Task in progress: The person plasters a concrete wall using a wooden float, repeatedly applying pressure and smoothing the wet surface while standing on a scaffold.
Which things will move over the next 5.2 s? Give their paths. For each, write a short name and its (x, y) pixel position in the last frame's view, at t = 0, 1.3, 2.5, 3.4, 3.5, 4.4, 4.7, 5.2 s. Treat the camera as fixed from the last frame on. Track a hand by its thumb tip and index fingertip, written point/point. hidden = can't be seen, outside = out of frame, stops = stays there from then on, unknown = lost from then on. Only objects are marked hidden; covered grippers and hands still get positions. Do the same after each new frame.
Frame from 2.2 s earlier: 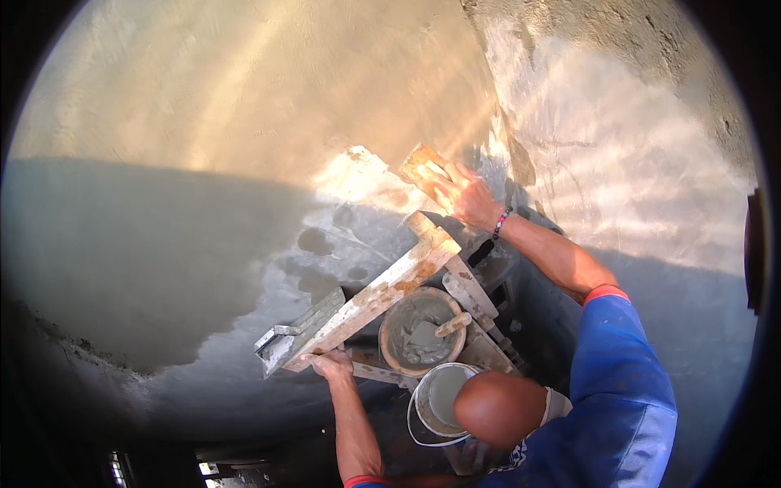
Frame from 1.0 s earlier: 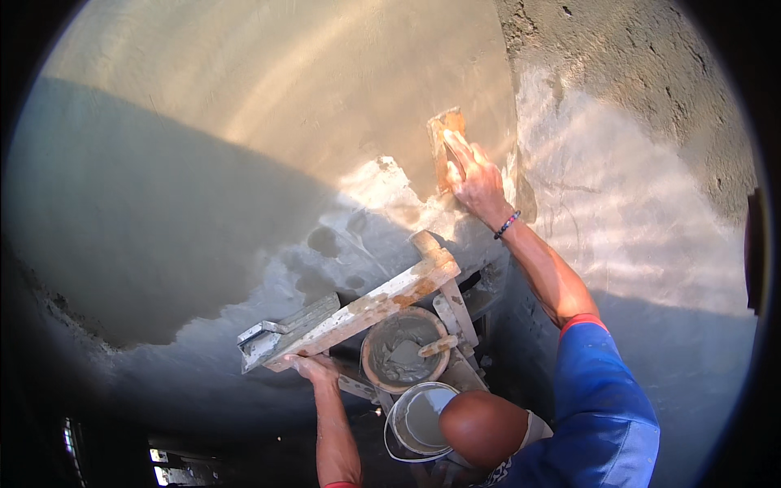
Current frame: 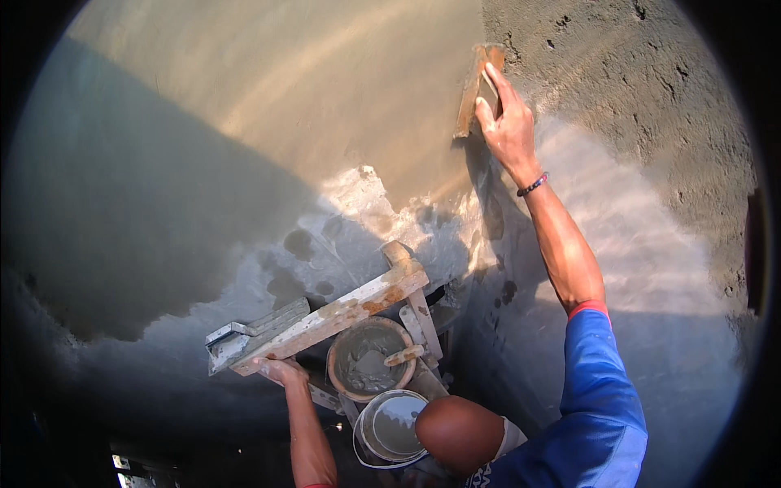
wooden plastering float: (481, 93) (404, 40) (363, 135) (360, 116) (328, 100) (437, 186) (426, 117) (460, 92)
left hand: (249, 360)/(254, 344) (259, 356)/(265, 347) (260, 358)/(268, 350) (261, 355)/(268, 352) (262, 357)/(269, 353) (258, 358)/(264, 352) (251, 366)/(258, 349) (244, 361)/(255, 340)
right hand: (482, 100)/(489, 66) (409, 46)/(401, 6) (378, 152)/(353, 118) (375, 130)/(343, 96) (346, 118)/(317, 84) (444, 194)/(437, 164) (429, 130)/(429, 97) (465, 104)/(469, 71)

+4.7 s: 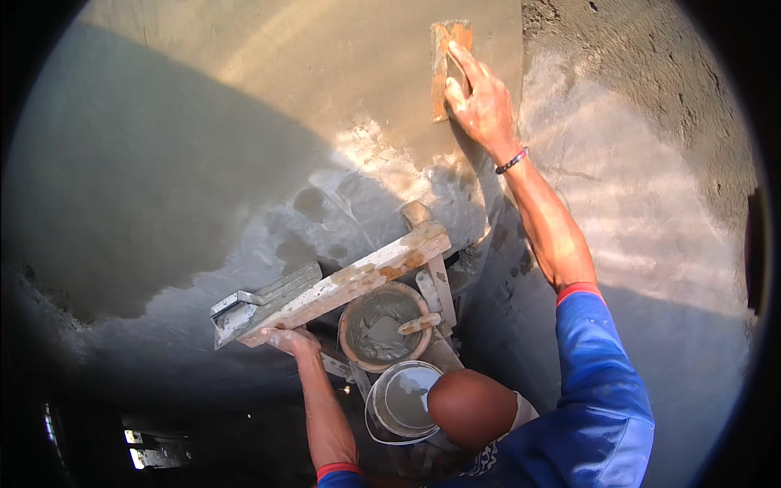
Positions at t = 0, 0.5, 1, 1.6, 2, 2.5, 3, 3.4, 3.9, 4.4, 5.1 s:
wooden plastering float: (451, 70) (489, 46) (505, 112) (501, 71) (503, 140) outside outside (380, 60) outside (474, 146) outside
left hand: (257, 334)/(265, 316) (250, 329)/(262, 307) (250, 332)/(261, 312) (255, 334)/(262, 315) (261, 328)/(268, 313) (263, 328)/(269, 313) (265, 326)/(274, 317) (266, 330)/(275, 321) (270, 322)/(280, 312) stops
right hand: (454, 83)/(455, 49) (494, 59)/(499, 25) (502, 125)/(512, 91) (505, 83)/(506, 49) (503, 152)/(508, 122) outside outside (386, 79)/(376, 35) outside (477, 158)/(478, 121) (416, 11)/outside

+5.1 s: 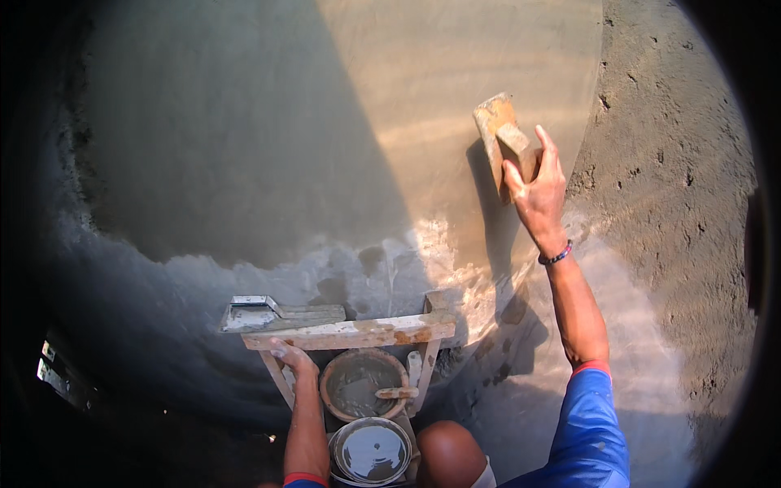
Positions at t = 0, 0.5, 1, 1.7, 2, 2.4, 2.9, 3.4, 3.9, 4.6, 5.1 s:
wooden plastering float: (505, 144) (438, 233) (394, 140) (414, 101) (387, 148) (381, 118) (304, 102) (311, 224) (323, 167) (326, 241) (339, 216)
left hand: (269, 339)/(274, 338) (269, 340)/(273, 338) (271, 344)/(276, 343) (282, 335)/(285, 339) (278, 340)/(282, 343) (286, 338)/(287, 341) (290, 336)/(293, 341) (289, 335)/(293, 340) stops
right hand: (511, 160)/(538, 126) (451, 246)/(456, 218) (404, 171)/(408, 130) (422, 121)/(429, 89) (407, 170)/(395, 140) (400, 155)/(381, 120) (326, 123)/(315, 88) (338, 227)/(317, 215) (346, 183)/(317, 148) (346, 253)/(317, 234) (362, 232)/(327, 210)

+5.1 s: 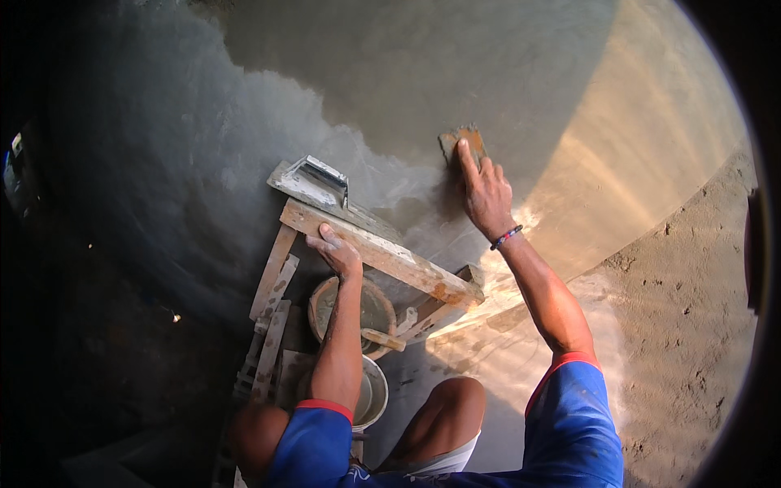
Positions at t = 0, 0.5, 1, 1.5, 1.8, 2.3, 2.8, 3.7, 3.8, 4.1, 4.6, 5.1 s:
wooden plastering float: (465, 154) (515, 135) (524, 113) (553, 131) (482, 225) (483, 198) (551, 163) (515, 236) (526, 225) (520, 186) (543, 183) (546, 156)
left hand: (320, 224)/(313, 231) (317, 223)/(307, 232) (317, 224)/(308, 232) (313, 226)/(304, 232) (313, 222)/(305, 228) (311, 223)/(301, 232) (310, 222)/(305, 230) (311, 218)/(298, 228) (311, 218)/(298, 227) (308, 225)/(305, 233) (302, 224)/(296, 230) (302, 221)/(294, 229)
right hand: (470, 179)/(463, 142) (506, 156)/(524, 118) (516, 134)/(531, 93) (545, 147)/(561, 112) (491, 241)/(478, 213) (486, 214)/(484, 179) (534, 186)/(546, 148) (513, 248)/(519, 215) (522, 237)/(531, 203) (509, 206)/(521, 170) (532, 197)/(548, 169) (534, 174)/(549, 144)

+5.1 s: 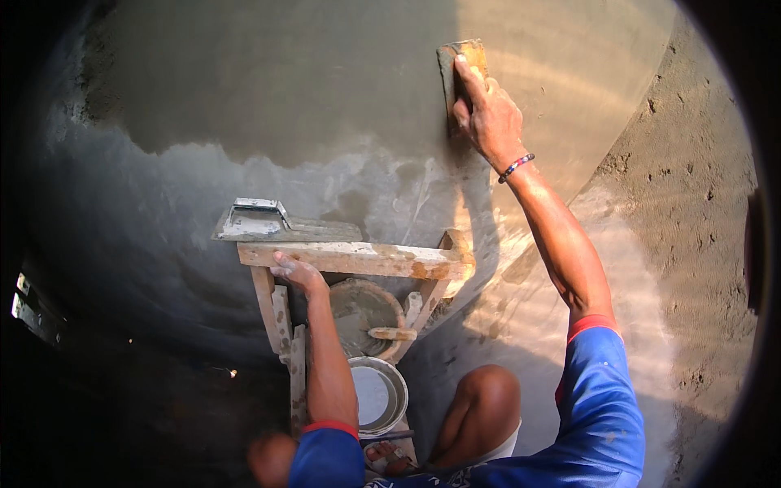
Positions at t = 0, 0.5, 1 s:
wooden plastering float: (465, 81) (509, 72) (524, 109)
left hand: (267, 253)/(271, 260) (268, 254)/(269, 264) (361, 244)/(335, 229)
right hand: (463, 107)/(459, 66) (505, 89)/(507, 54) (521, 125)/(529, 91)

